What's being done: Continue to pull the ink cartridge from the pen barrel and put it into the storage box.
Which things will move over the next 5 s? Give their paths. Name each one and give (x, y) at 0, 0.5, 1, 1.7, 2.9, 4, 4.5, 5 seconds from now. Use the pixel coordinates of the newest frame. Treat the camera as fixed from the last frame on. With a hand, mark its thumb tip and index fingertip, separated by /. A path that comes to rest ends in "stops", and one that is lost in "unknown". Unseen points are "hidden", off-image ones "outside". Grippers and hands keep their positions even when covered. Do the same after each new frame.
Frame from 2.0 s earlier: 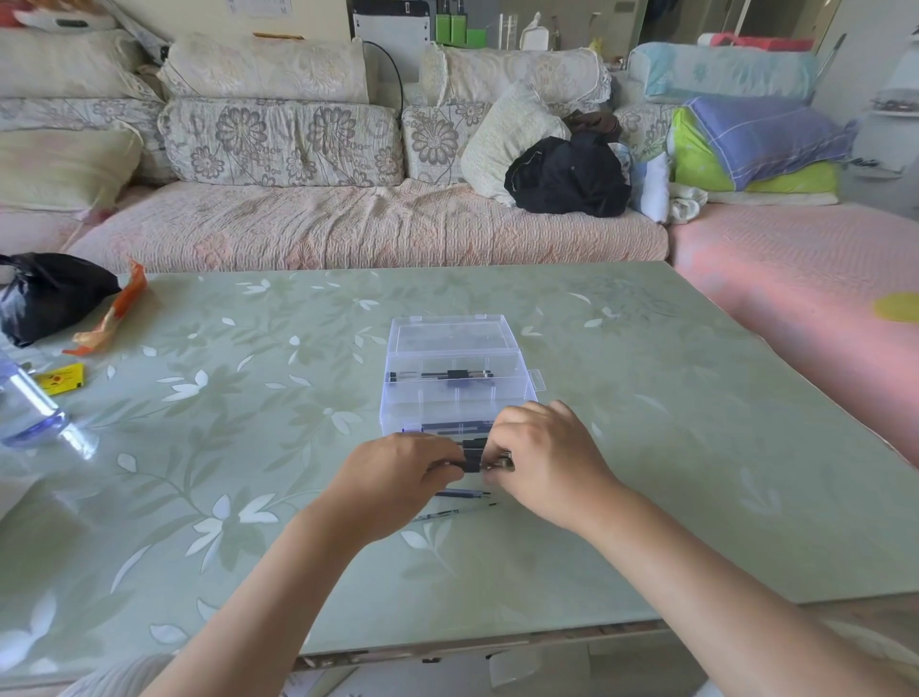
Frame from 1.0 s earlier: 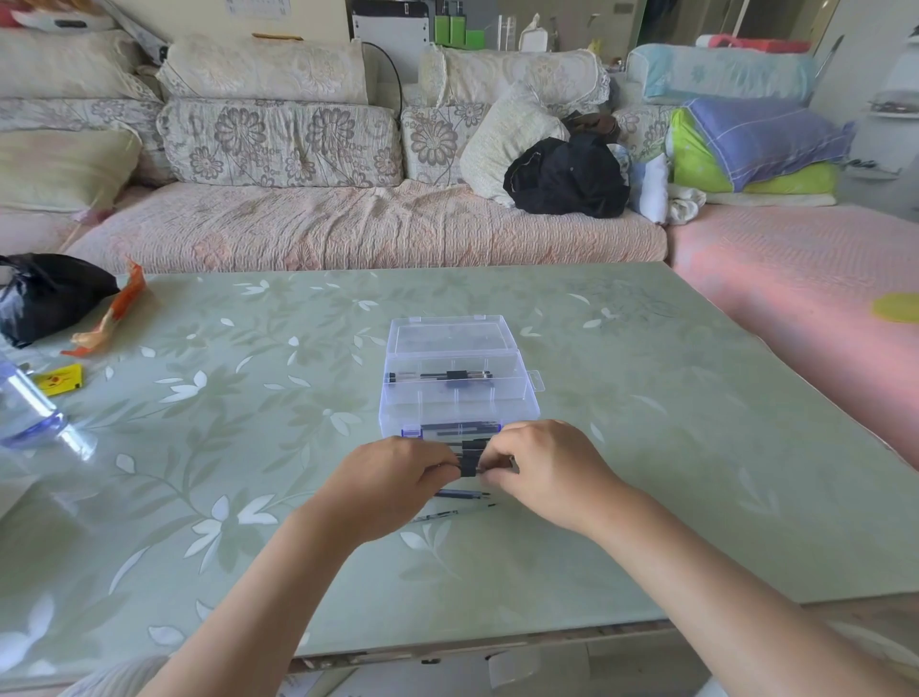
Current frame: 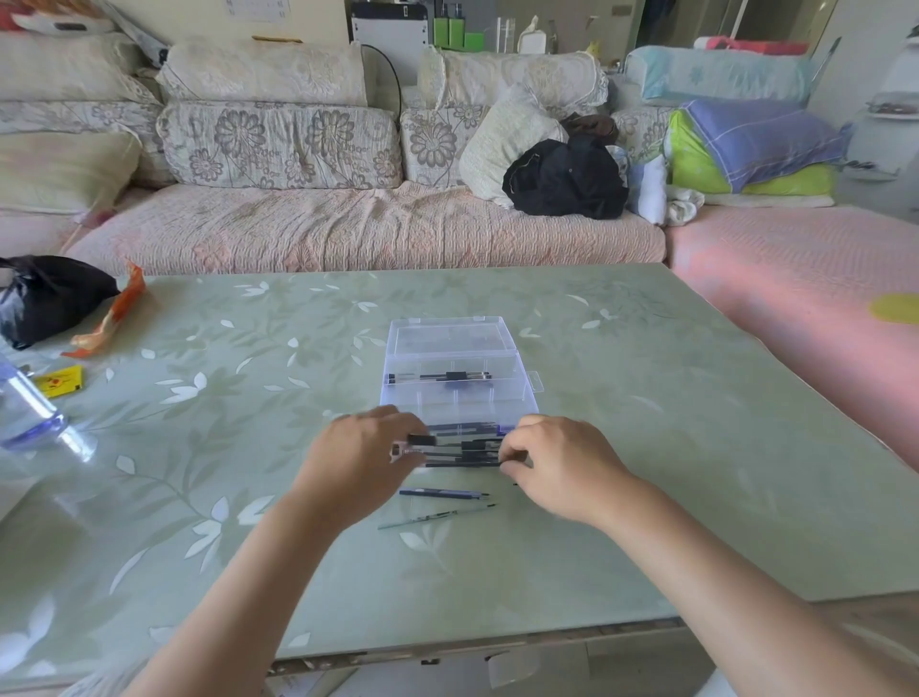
black gel pen with clear barrel: (402, 441) (415, 460) (423, 463) (370, 405) (379, 416) (420, 438) (421, 453) (428, 453)
thin black ink cartridge: (462, 454) (459, 468) (455, 482) stops
thin black ink cartridge: hidden hidden hidden hidden (442, 388) (474, 433) (460, 444) (458, 444)
left hand: (420, 451)/(426, 437) (433, 458)/(434, 454) (436, 466)/(438, 461) (390, 401)/(388, 404) (401, 411)/(397, 422) (418, 438)/(453, 436) (429, 458)/(462, 454) (442, 452)/(474, 446)
right hand: (503, 454)/(499, 460) (528, 443)/(528, 448) (528, 458)/(529, 462) (454, 407)/(449, 399) (450, 386)/(442, 385) (514, 430)/(495, 434) (480, 447)/(472, 437) (482, 450)/(479, 438)

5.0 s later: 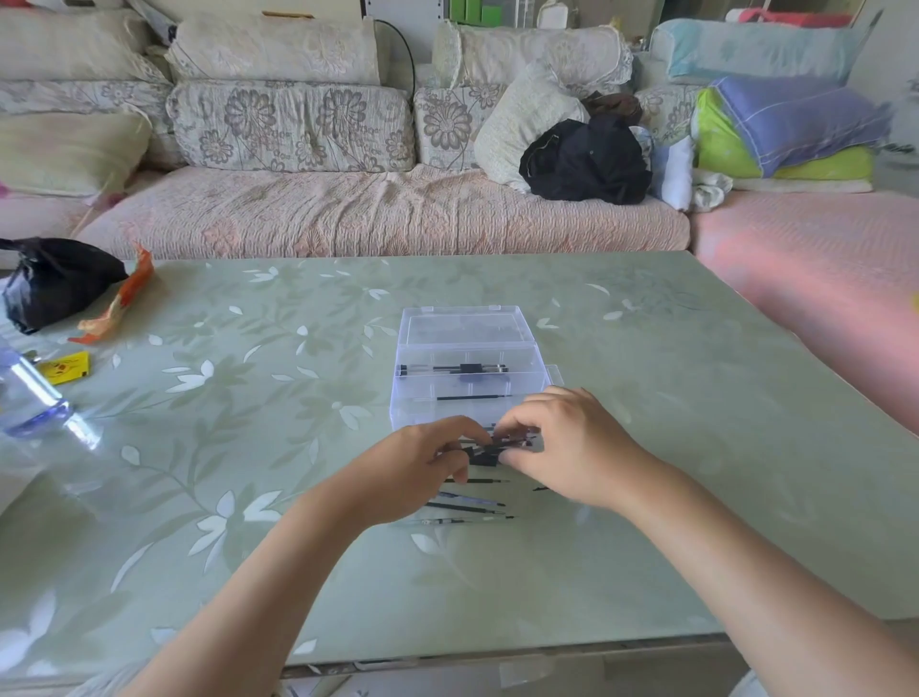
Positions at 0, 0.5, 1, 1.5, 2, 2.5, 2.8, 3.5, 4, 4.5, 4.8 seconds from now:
small silver pen tip: hidden hidden (568, 469) (512, 450) (499, 455) (493, 462) (493, 458) (491, 463) (496, 461) stops
left hand: (456, 451)/(491, 445) (464, 452)/(497, 433) (474, 464)/(505, 460) (465, 456)/(491, 454) (468, 463)/(498, 460) (477, 464)/(488, 480) (474, 450)/(486, 484) (480, 468)/(484, 470) (477, 466)/(481, 465) (480, 465)/(482, 466) (479, 457)/(483, 459)
right hand: (499, 449)/(496, 436) (536, 435)/(519, 422) (565, 456)/(560, 466) (517, 449)/(516, 447) (506, 455)/(502, 455) (494, 465)/(497, 464) (496, 460)/(497, 457) (491, 459)/(507, 476) (494, 467)/(508, 464) (498, 462)/(502, 470) (501, 453)/(505, 461)

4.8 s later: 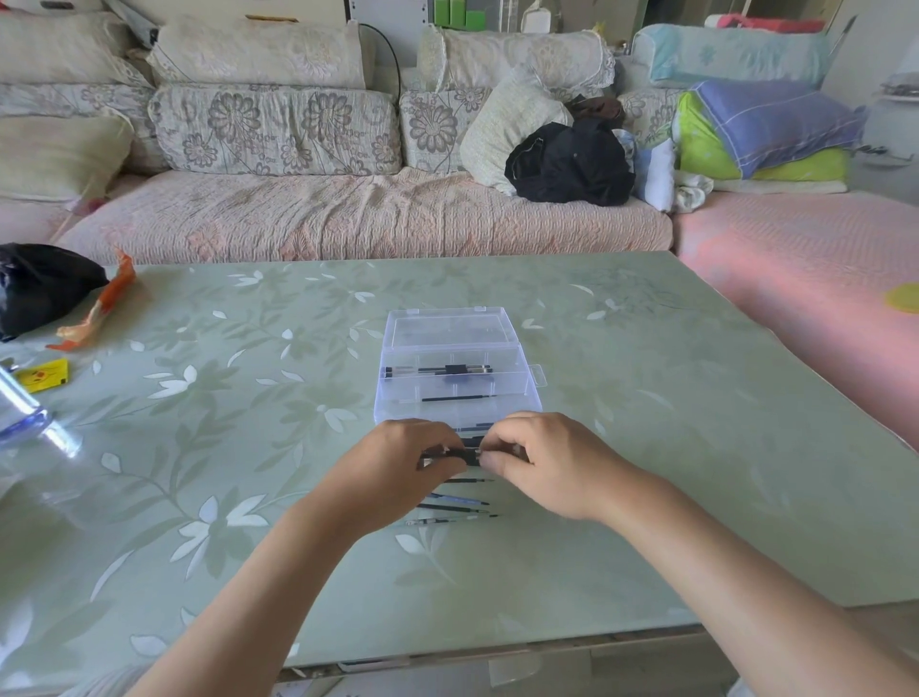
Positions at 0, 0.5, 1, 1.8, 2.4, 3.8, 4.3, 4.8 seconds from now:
black gel pen with clear barrel: (437, 456) (430, 456) (433, 456) (443, 458) (448, 462) (446, 368) stops
clear pen cap with black clip: hidden (537, 481) (508, 460) (496, 457) (483, 471) hidden (478, 364) (478, 364)
left hand: (461, 457)/(465, 458) (449, 455)/(460, 454) (452, 456)/(463, 452) (450, 456)/(463, 464) (443, 464)/(460, 454) (409, 406)/(418, 385) (439, 451)/(452, 442) (447, 447)/(454, 445)
right hand: (483, 452)/(487, 460) (542, 483)/(533, 469) (505, 465)/(507, 455) (488, 456)/(485, 453) (475, 469)/(466, 472) (464, 382)/(451, 384) (488, 457)/(474, 445) (482, 448)/(474, 438)

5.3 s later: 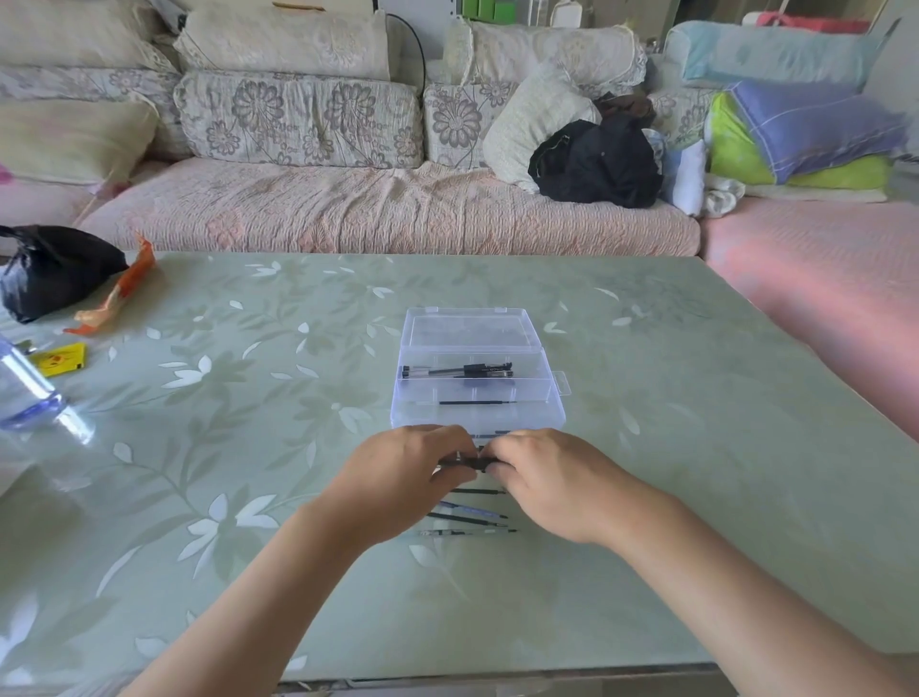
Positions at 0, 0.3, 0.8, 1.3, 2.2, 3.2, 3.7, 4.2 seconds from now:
clear pen cap with black clip: (505, 461) (499, 463) (500, 469) (515, 479) (548, 493) hidden hidden hidden
left hand: (472, 461)/(471, 457) (469, 462)/(462, 464) (470, 468)/(465, 475) (493, 485)/(475, 485) (462, 475)/(461, 469) (470, 470)/(467, 472) (474, 464)/(472, 454) (480, 474)/(476, 467)
right hand: (489, 460)/(501, 476) (484, 457)/(491, 472) (488, 464)/(491, 476) (499, 472)/(509, 484) (539, 490)/(516, 460) (490, 471)/(489, 469) (494, 468)/(484, 467) (498, 475)/(484, 457)

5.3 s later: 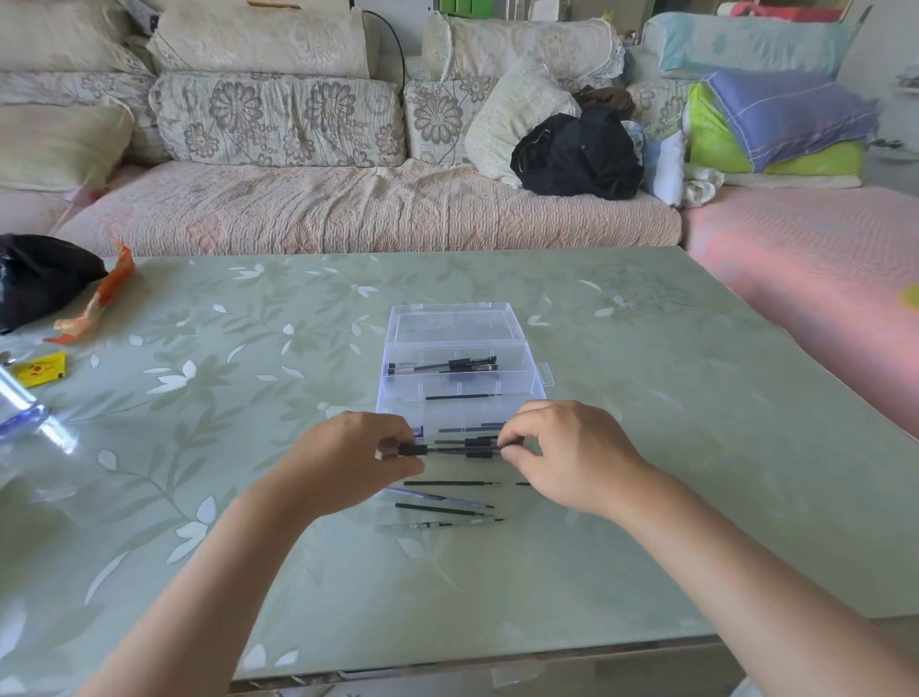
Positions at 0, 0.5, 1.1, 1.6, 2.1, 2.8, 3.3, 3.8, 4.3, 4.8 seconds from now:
black gel pen with clear barrel: (393, 450) (405, 447) (411, 460) (410, 458) (410, 453) (394, 429) (394, 432) (388, 423) (390, 435) (400, 449)
thin black ink cartridge: (459, 450) (465, 453) (451, 473) stops
thin black ink cartridge: hidden hidden hidden hidden hidden (463, 410) (474, 417) (456, 378) (486, 426) (482, 439)
left hand: (421, 457)/(408, 452) (439, 448)/(435, 438) (436, 459)/(438, 452) (432, 468)/(436, 456) (427, 462)/(435, 447) (411, 433)/(414, 424) (416, 432)/(415, 430) (412, 421)/(413, 430) (407, 432)/(436, 433) (427, 456)/(453, 444)
right hand: (508, 442)/(502, 449) (509, 441)/(501, 449) (532, 439)/(523, 441) (531, 461)/(527, 458) (480, 403)/(472, 404) (478, 402)/(471, 407) (476, 418)/(483, 412) (463, 374)/(459, 377) (499, 422)/(491, 429) (507, 432)/(501, 437)

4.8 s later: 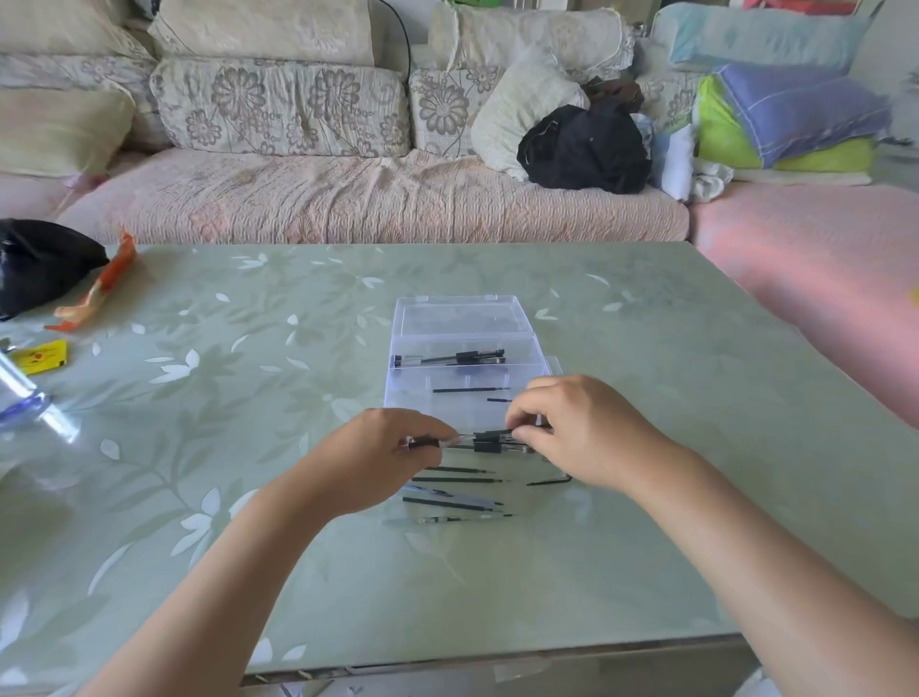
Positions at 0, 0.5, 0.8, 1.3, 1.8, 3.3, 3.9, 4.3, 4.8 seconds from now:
black gel pen with clear barrel: (408, 443) (411, 447) (422, 450) (427, 449) (435, 455) (437, 455) stops
thin black ink cartridge: (491, 434) (481, 436) (471, 437) (470, 434) (475, 448) hidden hidden hidden hidden
small silver pen tip: (546, 459) (546, 459) (546, 459) (546, 459) (547, 458) (479, 453) (478, 456) stops
left hand: (436, 450)/(463, 438) (440, 450)/(468, 440) (444, 454)/(468, 446) (447, 447)/(483, 424) (462, 455)/(488, 444) (462, 461)/(469, 465) (465, 460)/(471, 462) (465, 466)/(470, 470) (470, 468)/(472, 471)
right hand: (517, 427)/(511, 432) (512, 431)/(506, 436) (496, 447)/(497, 426) (535, 417)/(521, 398) (547, 457)/(541, 452) (482, 461)/(479, 452) (481, 453)/(497, 458) stops

